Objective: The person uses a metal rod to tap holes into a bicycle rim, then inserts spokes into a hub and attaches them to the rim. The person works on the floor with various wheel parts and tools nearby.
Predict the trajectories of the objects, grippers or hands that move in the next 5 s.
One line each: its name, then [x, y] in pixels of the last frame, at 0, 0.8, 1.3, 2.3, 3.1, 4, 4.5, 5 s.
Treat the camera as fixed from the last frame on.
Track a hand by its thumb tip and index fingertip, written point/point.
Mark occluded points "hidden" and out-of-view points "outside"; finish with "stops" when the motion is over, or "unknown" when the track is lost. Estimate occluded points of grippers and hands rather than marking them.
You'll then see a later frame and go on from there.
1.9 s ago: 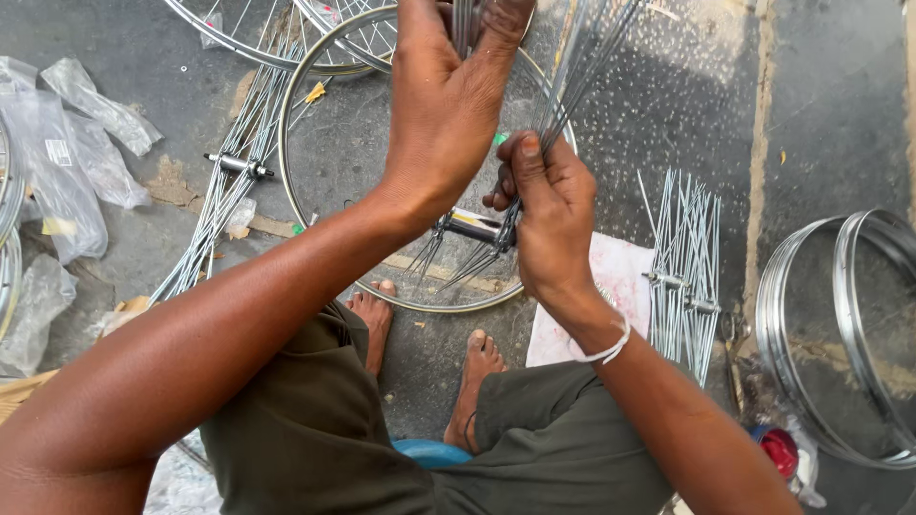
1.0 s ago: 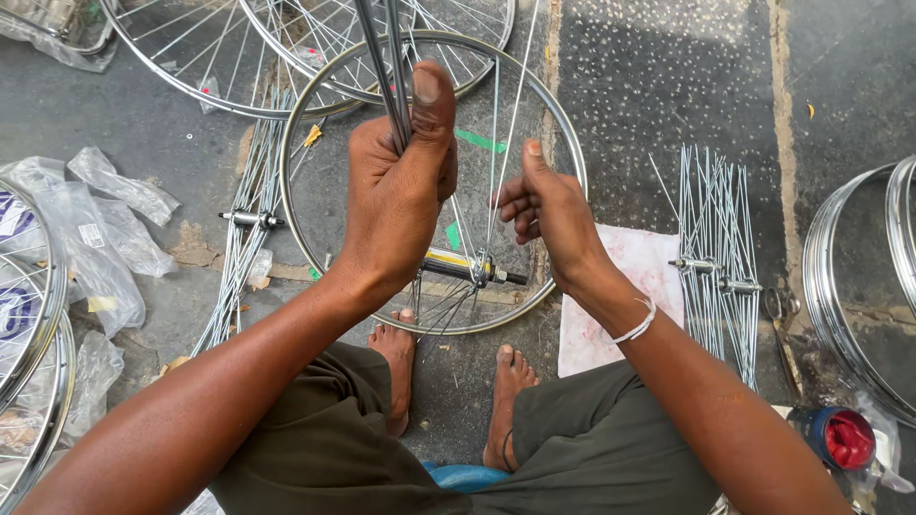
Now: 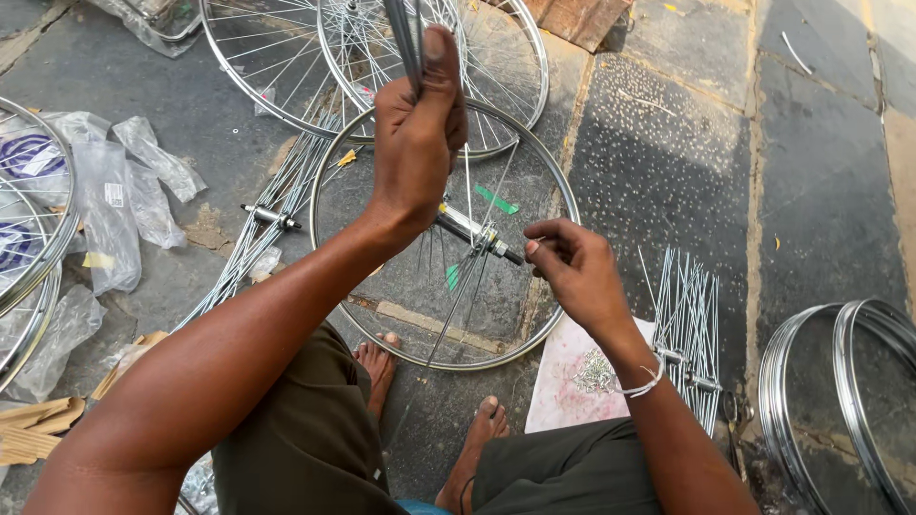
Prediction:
bare chrome bicycle rim: [445, 233] [445, 233] [445, 233] [456, 226] [497, 167] [505, 171] [517, 189] [513, 196]
wheel hub with loose spokes: [465, 229] [503, 246] [492, 251] [630, 268] [620, 282] [540, 282] [530, 298] [530, 296]
left hand: [434, 67]/[434, 139] [520, 107]/[499, 176] [523, 115]/[499, 177] [342, 190]/[323, 200] [534, 137]/[508, 116] [548, 215]/[511, 215] [562, 196]/[549, 141] [564, 207]/[552, 165]
right hand: [531, 248]/[527, 234] [507, 217]/[512, 217] [535, 200]/[526, 200] [791, 198]/[736, 225] [725, 217]/[681, 248] [614, 209]/[584, 243] [572, 219]/[555, 260] [568, 223]/[554, 267]

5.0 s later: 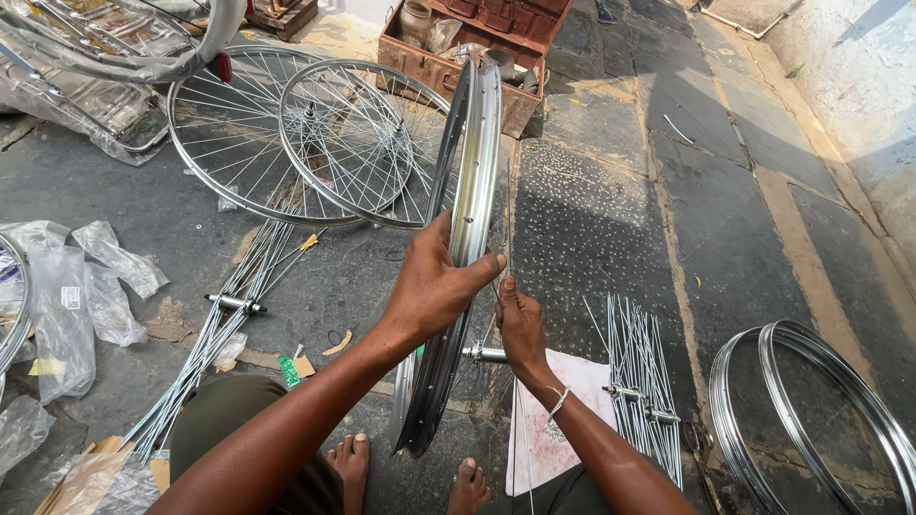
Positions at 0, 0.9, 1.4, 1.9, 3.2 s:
bare chrome bicycle rim: [454, 255] [464, 267] stops
left hand: [496, 260]/[483, 231] [503, 295]/[493, 260] [503, 298]/[492, 260] [502, 294]/[494, 253] [500, 301]/[486, 263]

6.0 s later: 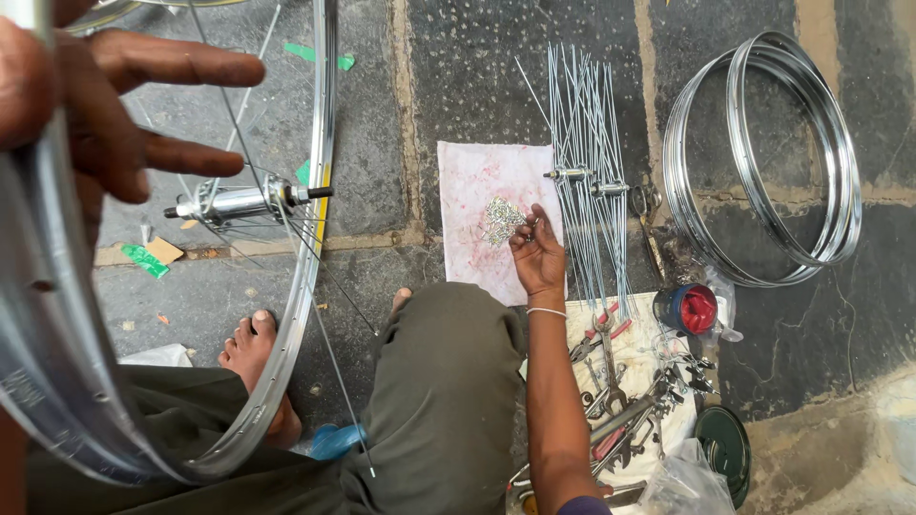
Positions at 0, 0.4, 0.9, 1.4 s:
bare chrome bicycle rim: [172, 222] [219, 178] [255, 270] [275, 276]
wheel hub with loose spokes: [240, 202] [282, 260] hidden hidden
small metal spoke nipple: [531, 219] outside outside outside
left hand: [90, 242]/[175, 177] [250, 134]/[316, 81] [349, 233]/[352, 254] [384, 241]/[393, 243]
right hand: [538, 216]/[533, 204] outside outside outside

